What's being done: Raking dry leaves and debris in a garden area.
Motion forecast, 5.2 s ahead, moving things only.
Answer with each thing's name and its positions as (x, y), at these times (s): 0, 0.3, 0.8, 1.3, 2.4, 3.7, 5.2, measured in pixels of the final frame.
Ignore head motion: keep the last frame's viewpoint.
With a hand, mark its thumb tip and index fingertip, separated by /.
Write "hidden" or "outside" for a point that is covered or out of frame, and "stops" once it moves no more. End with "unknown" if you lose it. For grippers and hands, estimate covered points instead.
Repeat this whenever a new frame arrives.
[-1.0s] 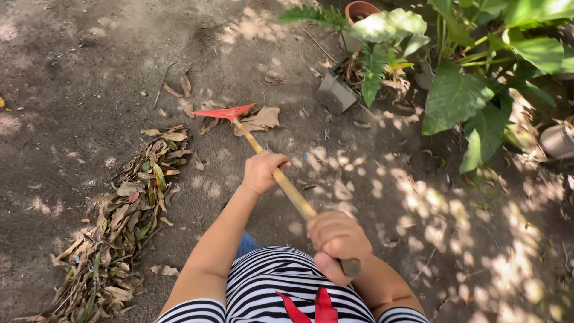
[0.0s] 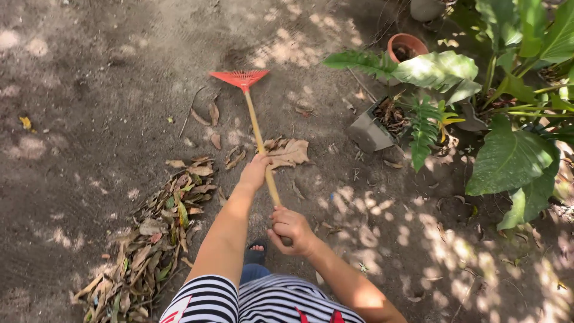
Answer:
red rake with wooden handle: (258, 139) (266, 147) (229, 134) (233, 156) (327, 115) (358, 96) (334, 131)
left hand: (271, 170)/(270, 163) (296, 167)/(286, 167) (249, 152)/(244, 141) (267, 172)/(257, 171) (338, 141)/(329, 141) (366, 142)/(355, 141) (339, 162)/(333, 162)
right hand: (270, 230)/(279, 232) (304, 252)/(311, 250) (257, 216)/(260, 214) (280, 245)/(285, 244) (364, 261)/(378, 262) (387, 167)/(389, 172) (355, 195)/(355, 205)

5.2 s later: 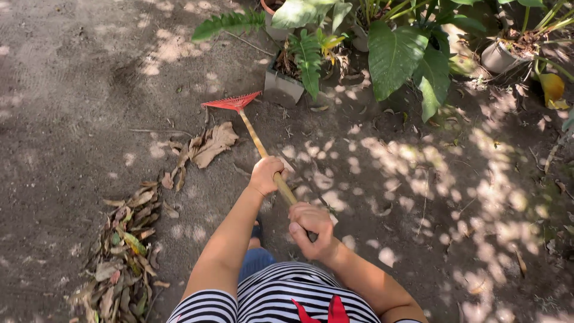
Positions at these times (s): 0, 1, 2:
red rake with wooden handle: (262, 151) (240, 149) (229, 155)
left hand: (285, 172)/(279, 174) (277, 165)/(268, 169) (263, 175)/(253, 175)
right hand: (293, 223)/(297, 233) (291, 260)/(291, 258) (245, 242)/(258, 251)

